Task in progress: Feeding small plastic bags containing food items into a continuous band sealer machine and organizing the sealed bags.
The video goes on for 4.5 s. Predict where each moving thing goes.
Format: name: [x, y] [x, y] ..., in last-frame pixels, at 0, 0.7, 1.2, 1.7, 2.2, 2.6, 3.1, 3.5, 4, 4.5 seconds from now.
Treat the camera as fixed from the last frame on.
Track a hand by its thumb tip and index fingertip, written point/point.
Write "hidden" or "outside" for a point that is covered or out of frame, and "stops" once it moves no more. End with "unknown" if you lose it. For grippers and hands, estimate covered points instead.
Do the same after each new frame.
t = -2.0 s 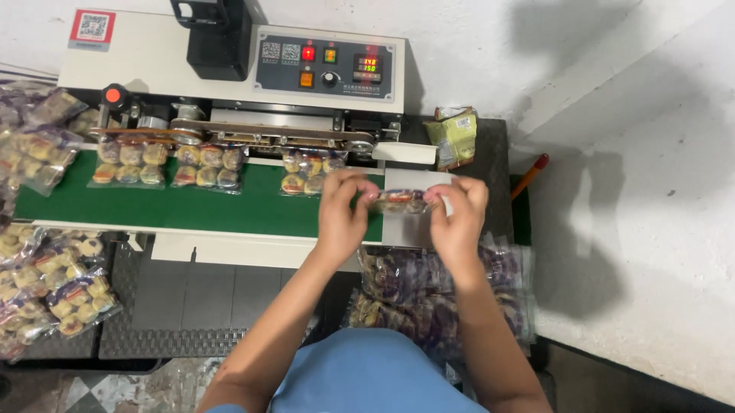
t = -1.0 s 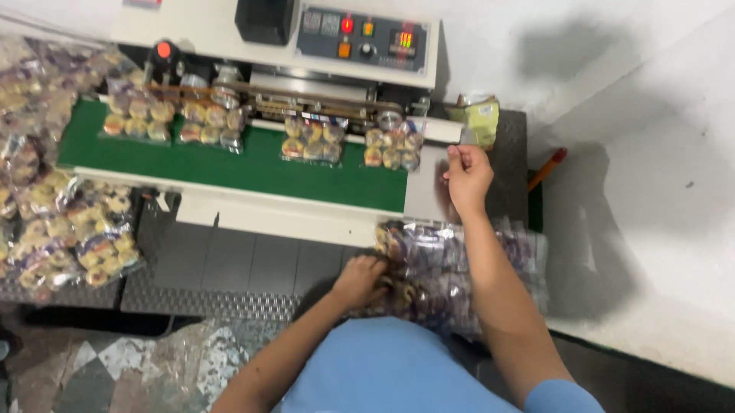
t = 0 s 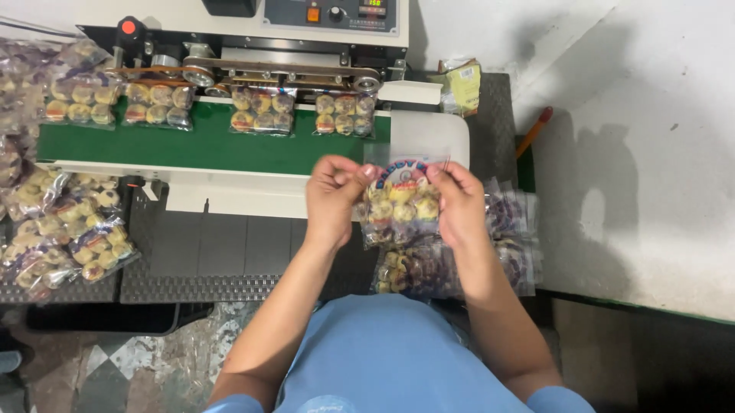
clear bag of round pastries: [404, 195] [399, 127] [420, 96] [393, 93] [312, 90] stops
clear bag of round pastries: [385, 233] [385, 233] [385, 233] [385, 233] [385, 233] [380, 221] [387, 214] [393, 171] [391, 137] [409, 126]
left hand: [369, 167]/[353, 169] [364, 144]/[362, 122] [392, 109]/[382, 112] [355, 130]/[342, 122] [333, 160]/[329, 144] [319, 163]/[315, 147] [389, 210]/[387, 198] [366, 153]/[360, 154] [360, 135]/[366, 112] [385, 111]/[379, 109]
right hand: [430, 167]/[431, 164] [418, 142]/[421, 122] [435, 117]/[443, 116] [416, 87]/[419, 86] [412, 159]/[416, 168] [395, 226]/[401, 221] [407, 193]/[407, 192] [427, 153]/[432, 156] [418, 139]/[423, 120] [437, 111]/[440, 112]

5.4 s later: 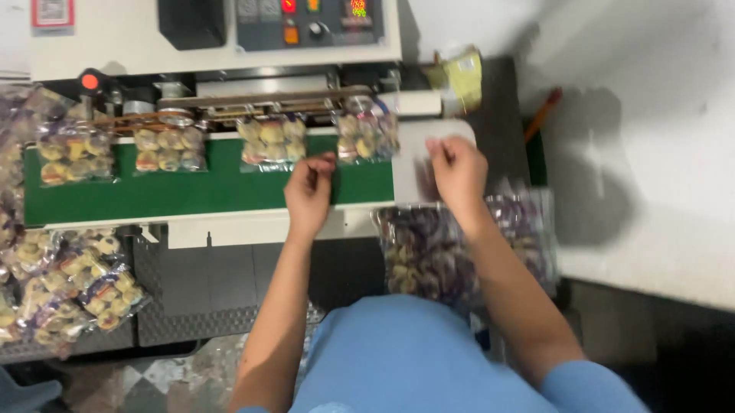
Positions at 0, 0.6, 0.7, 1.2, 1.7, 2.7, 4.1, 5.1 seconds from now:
clear bag of round pastries: [402, 232] [404, 235] [404, 237] [400, 258] [415, 258] [410, 251] [417, 254] [424, 248]
left hand: [324, 169]/[329, 169] [311, 173]/[310, 175] [320, 188]/[327, 192] [343, 231]/[373, 210] [416, 268]/[408, 225] [416, 250]/[414, 230] [415, 263]/[416, 223] [427, 246]/[413, 209]
right hand: [432, 152]/[440, 160] [424, 239]/[430, 230] [420, 240]/[423, 229] [423, 258]/[426, 229] [461, 246]/[448, 241] [448, 261]/[446, 243] [440, 280]/[441, 269] [510, 227]/[485, 198]

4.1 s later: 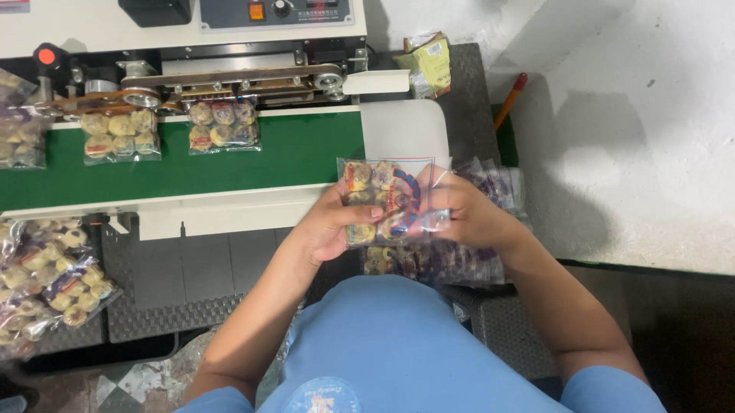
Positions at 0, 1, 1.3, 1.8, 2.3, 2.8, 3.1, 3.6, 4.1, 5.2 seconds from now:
clear bag of round pastries: [385, 202] [408, 184] [453, 147] [384, 127] [319, 62] [343, 59] [320, 52] [279, 106] stops
left hand: [386, 218]/[386, 182] [395, 197]/[381, 163] [390, 175]/[378, 151] [359, 148]/[348, 152] [340, 134]/[332, 111] [345, 99]/[328, 104] [313, 109]/[295, 102] [267, 142]/[259, 133] [252, 149]/[251, 150] [370, 200]/[374, 196]
right hand: [410, 233]/[411, 223] [473, 175]/[450, 154] [431, 150]/[435, 149] [428, 133]/[443, 132] [391, 126]/[390, 101] [404, 84]/[404, 90] [380, 70]/[383, 76] [404, 172]/[403, 180] [388, 218]/[395, 213] [393, 222]/[391, 196]

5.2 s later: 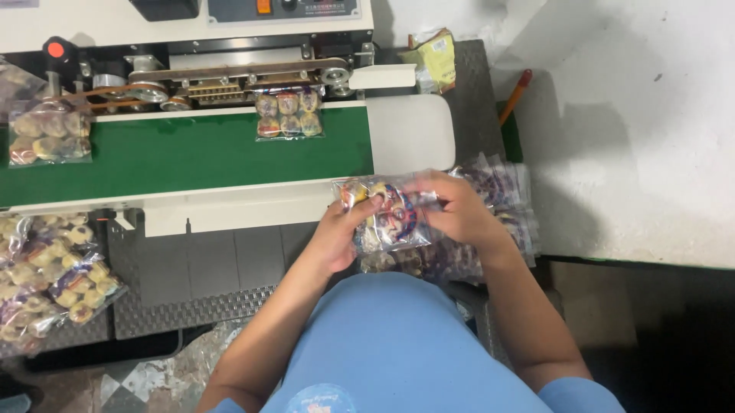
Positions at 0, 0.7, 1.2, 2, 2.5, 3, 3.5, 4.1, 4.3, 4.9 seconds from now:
clear bag of round pastries: [385, 213] [374, 206] [376, 207] [369, 209] [369, 209] [367, 205] [362, 202] [364, 190] [355, 169] [363, 149]
left hand: [381, 197]/[383, 193] [376, 196]/[382, 193] [370, 201]/[377, 191] [368, 187]/[377, 190] [367, 195]/[371, 192] [372, 198]/[378, 188] [374, 199]/[380, 188] [390, 220]/[377, 155] [378, 187]/[365, 141] [369, 144]/[364, 144]
right hand: [404, 219]/[402, 193] [392, 178]/[406, 170] [410, 179]/[400, 178] [391, 194]/[388, 185] [398, 225]/[403, 199] [392, 231]/[389, 215] [393, 233]/[396, 217] [402, 223]/[408, 204] [435, 173]/[427, 136] [409, 140]/[414, 136]

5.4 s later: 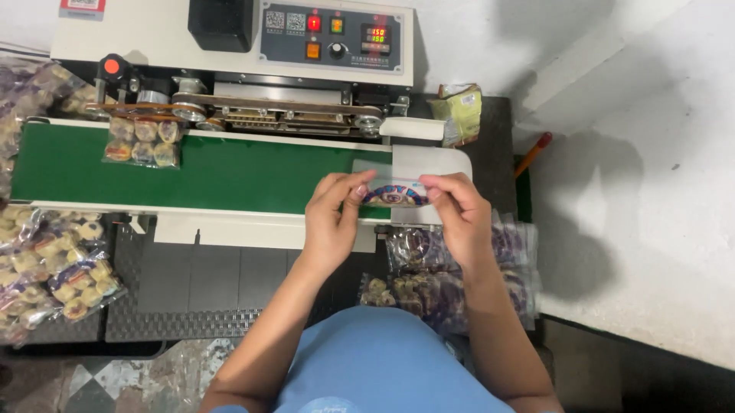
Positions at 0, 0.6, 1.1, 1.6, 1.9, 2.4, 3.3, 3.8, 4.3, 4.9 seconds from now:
clear bag of round pastries: [394, 192] [417, 109] [388, 125] [317, 234] stops
clear bag of round pastries: [379, 291] [379, 291] [396, 293] [363, 299] [387, 261] [413, 246] [401, 266] [393, 281] [399, 283] [392, 268]
left hand: [361, 186]/[372, 176] [384, 152]/[368, 154] [394, 275]/[401, 275] [379, 279]/[380, 273] [378, 250]/[378, 251] [412, 265]/[406, 228] [393, 245]/[404, 244] [402, 283]/[407, 269] [408, 308]/[416, 276] [410, 297]/[409, 265]
right hand: [424, 191]/[422, 179] [437, 147]/[440, 151] [410, 125]/[418, 133] [448, 202]/[447, 206] [414, 281]/[425, 235] [419, 264]/[428, 227] [461, 260]/[451, 247] [429, 271]/[421, 266] [417, 278]/[426, 266] [422, 287]/[420, 260]

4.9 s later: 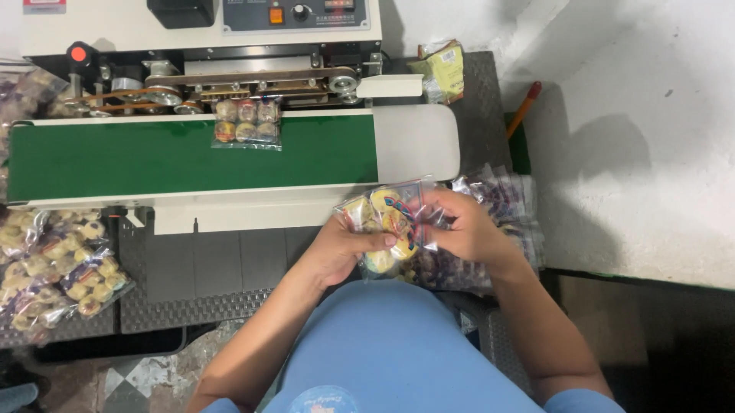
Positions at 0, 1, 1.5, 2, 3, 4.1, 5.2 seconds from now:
clear bag of round pastries: [387, 227] [313, 190] [321, 165] hidden [369, 21] [308, 94] [308, 94]
clear bag of round pastries: [397, 259] [397, 259] [397, 259] [397, 259] [397, 259] [403, 237] [375, 172]
left hand: [400, 243]/[397, 214] [386, 211]/[378, 180] [370, 174]/[370, 168] [350, 150]/[339, 156] [358, 111]/[339, 107] [393, 232]/[392, 229] [346, 148]/[337, 148]
right hand: [411, 233]/[407, 207] [391, 190]/[405, 179] [380, 211]/[390, 177] [420, 143]/[441, 145] [420, 81]/[424, 84] [426, 260]/[445, 218] [405, 149]/[409, 147]

